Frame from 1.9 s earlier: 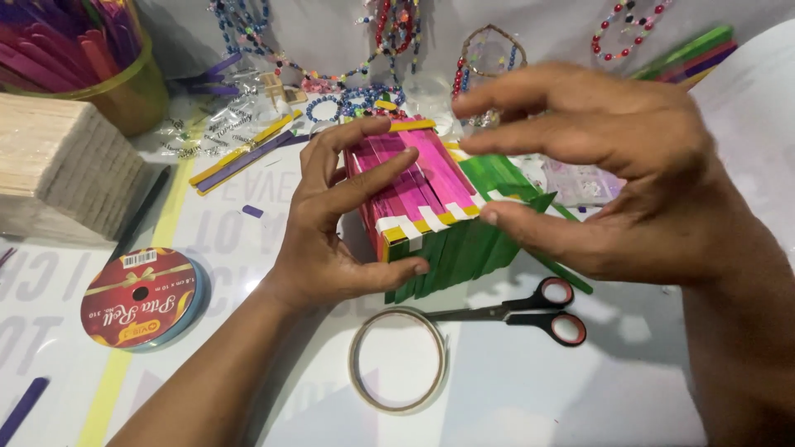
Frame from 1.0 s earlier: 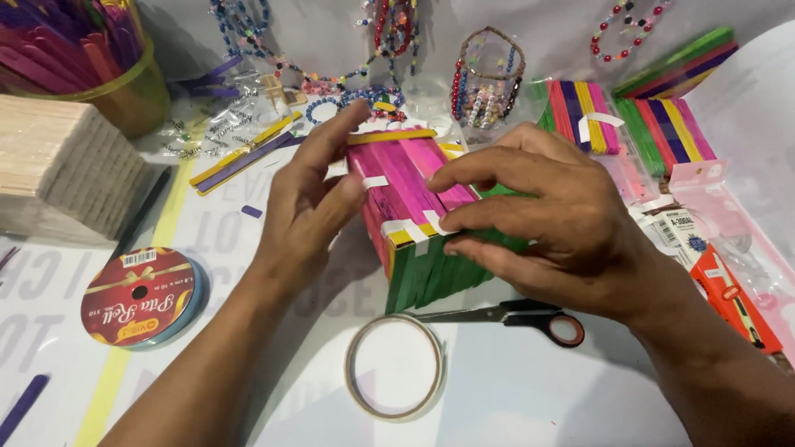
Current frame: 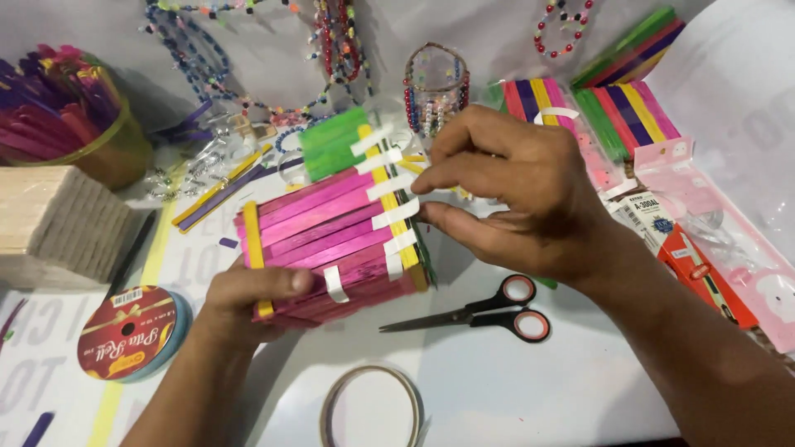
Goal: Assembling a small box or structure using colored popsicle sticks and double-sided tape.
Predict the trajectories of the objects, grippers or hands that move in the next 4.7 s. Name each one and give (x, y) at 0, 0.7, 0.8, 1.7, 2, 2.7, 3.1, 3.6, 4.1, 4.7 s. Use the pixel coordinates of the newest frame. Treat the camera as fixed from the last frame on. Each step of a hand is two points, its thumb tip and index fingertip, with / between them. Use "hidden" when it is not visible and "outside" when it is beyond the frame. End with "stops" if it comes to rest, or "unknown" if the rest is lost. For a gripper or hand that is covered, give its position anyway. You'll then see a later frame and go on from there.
pink and green popsicle stick box: (338, 230) (317, 200) (321, 205) (302, 205) (297, 202) (314, 204) (331, 230) (328, 231) (308, 219) (288, 200)
left hand: (300, 282)/(354, 226) (334, 289)/(332, 278) (339, 295)/(357, 267) (311, 293)/(337, 226) (299, 290)/(321, 216) (285, 294)/(323, 212) (278, 309)/(320, 244) (280, 316)/(323, 246) (292, 315)/(333, 241) (304, 301)/(328, 259)
right hand: (418, 204)/(418, 184) (421, 200)/(410, 190) (417, 204)/(411, 210) (421, 252)/(399, 204) (410, 256)/(390, 188) (395, 301)/(384, 129) (399, 366)/(387, 105) (384, 383)/(385, 113) (411, 332)/(385, 146) (399, 291)/(401, 216)

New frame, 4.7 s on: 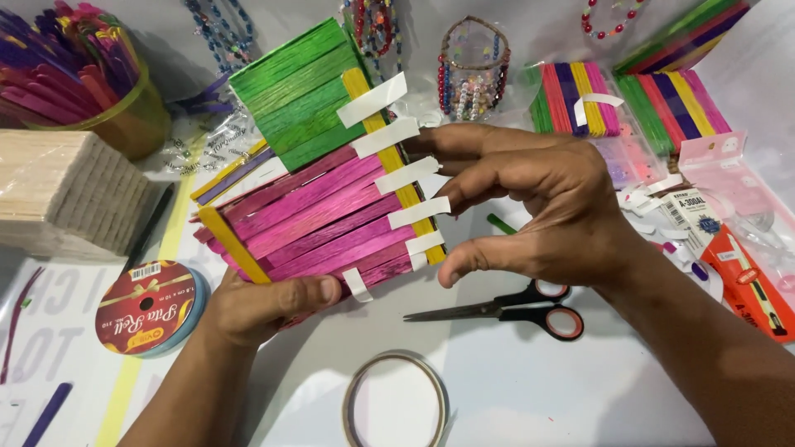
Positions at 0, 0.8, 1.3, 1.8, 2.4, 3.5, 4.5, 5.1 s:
pink and green popsicle stick box: (323, 180) (320, 181) (325, 188) (316, 190) (327, 191) (335, 197) (333, 203) (325, 197)
left hand: (333, 288)/(358, 245) (338, 304)/(340, 287) (336, 306)/(352, 277) (320, 310)/(349, 252) (340, 301)/(352, 286) (354, 305)/(364, 289) (353, 319)/(358, 309) (346, 311)/(331, 321)
right hand: (439, 284)/(446, 203) (445, 238)/(445, 221) (445, 245)/(442, 215) (444, 252)/(442, 218) (473, 232)/(461, 203) (456, 217)/(451, 213) (452, 239)/(463, 206) (448, 220)/(432, 175)

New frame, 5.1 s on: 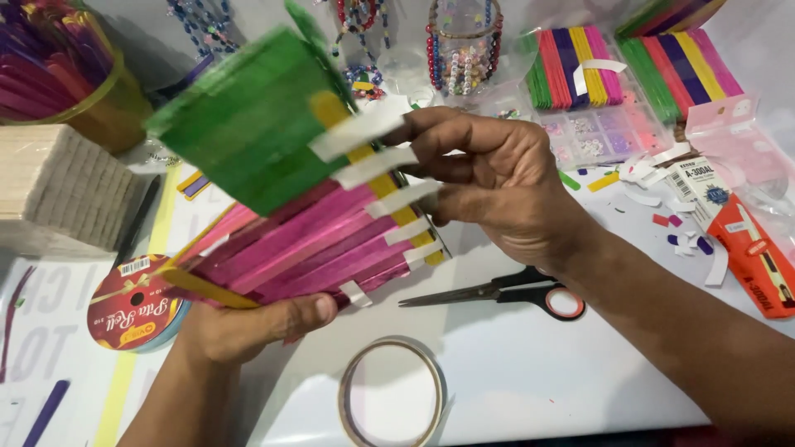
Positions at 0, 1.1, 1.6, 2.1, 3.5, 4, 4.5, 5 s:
pink and green popsicle stick box: (298, 186) (320, 184) (326, 199) (317, 197) (321, 205) (317, 214) (322, 216) (306, 201)
left hand: (329, 305)/(315, 315) (345, 285)/(341, 301) (269, 312)/(333, 261) (298, 283)/(316, 220) (280, 295)/(301, 212) (262, 294)/(286, 207) (245, 286)/(288, 194) (224, 273)/(307, 185)
right hand: (429, 206)/(412, 157) (433, 180)/(431, 154) (443, 168)/(434, 164) (424, 203)/(427, 169) (430, 193)/(431, 171) (417, 220)/(417, 177) (413, 213)/(416, 180) (404, 238)/(408, 188)

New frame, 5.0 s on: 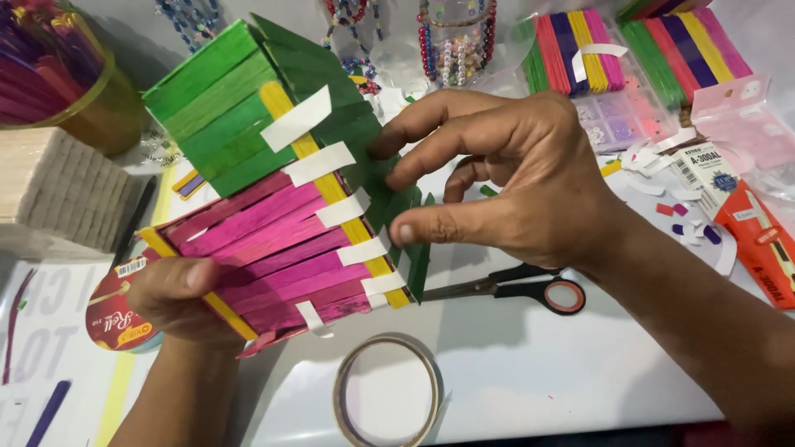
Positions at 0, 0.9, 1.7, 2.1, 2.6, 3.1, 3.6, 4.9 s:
pink and green popsicle stick box: (292, 199) (325, 199) (326, 209) (323, 231) (329, 236) (331, 221) (329, 203) (365, 205)
left hand: (210, 273)/(296, 182) (321, 292)/(343, 275) (320, 314)/(341, 246) (299, 328)/(326, 252) (267, 319)/(304, 263) (300, 316)/(323, 251) (325, 306)/(370, 271) (347, 309)/(280, 308)
right hand: (393, 235)/(395, 183) (414, 183)/(429, 162) (426, 195)/(433, 156) (435, 227)/(399, 132) (431, 214)/(397, 108) (443, 157)/(433, 87) (447, 187)/(433, 139) (438, 141)/(438, 136)

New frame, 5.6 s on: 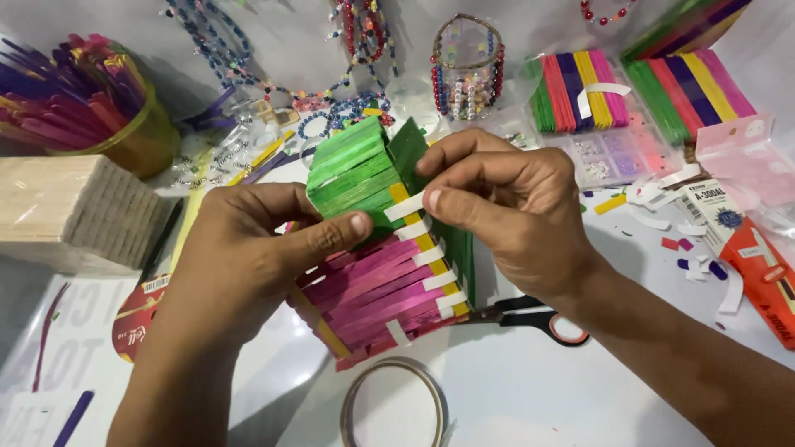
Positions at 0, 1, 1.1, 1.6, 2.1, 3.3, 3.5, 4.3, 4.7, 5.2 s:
pink and green popsicle stick box: (379, 242) (364, 246) (365, 248) (372, 249) (385, 243) (382, 239) (379, 240) (373, 242) (393, 271) (408, 278)
left hand: (368, 219)/(341, 245) (365, 244)/(355, 244) (364, 241)/(348, 243) (407, 289)/(372, 164) (421, 370)/(433, 180) (407, 320)/(423, 177) (410, 326)/(421, 178) (418, 339)/(429, 189) (426, 326)/(464, 287) (449, 348)/(460, 319)
right hand: (429, 197)/(427, 199) (412, 217)/(414, 208) (411, 219)/(413, 208) (406, 219)/(410, 218) (420, 207)/(419, 202) (409, 203)/(418, 197) (409, 205)/(418, 195) (420, 197)/(426, 160) (431, 246)/(413, 158) (442, 266)/(416, 191)

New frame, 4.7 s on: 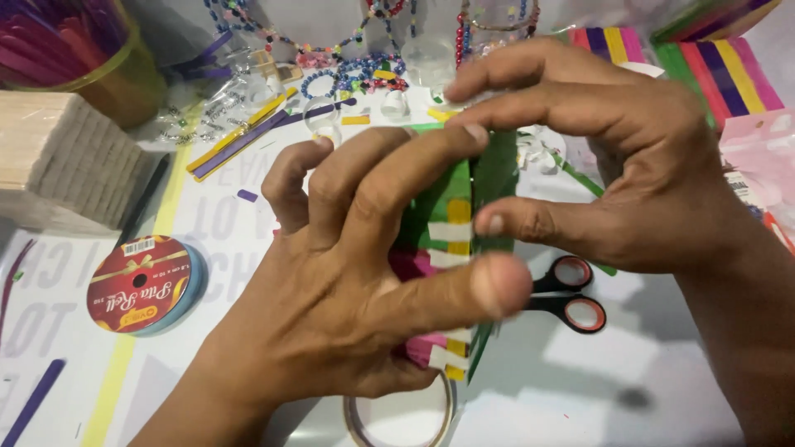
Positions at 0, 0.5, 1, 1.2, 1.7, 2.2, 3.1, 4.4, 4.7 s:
pink and green popsicle stick box: (429, 248) (446, 257) (472, 258) (462, 255) (457, 261) (455, 256) (381, 192) (451, 197) (470, 160)
left hand: (451, 312)/(518, 270) (477, 336)/(515, 307) unknown
right hand: (477, 223)/(464, 118) (493, 245)/(468, 157) (539, 140)/(519, 39) (516, 154)/(512, 82) (507, 166)/(513, 120) (458, 243)/(454, 120) (595, 174)/(488, 71) (538, 109)/(551, 101) (484, 90)/(485, 81)

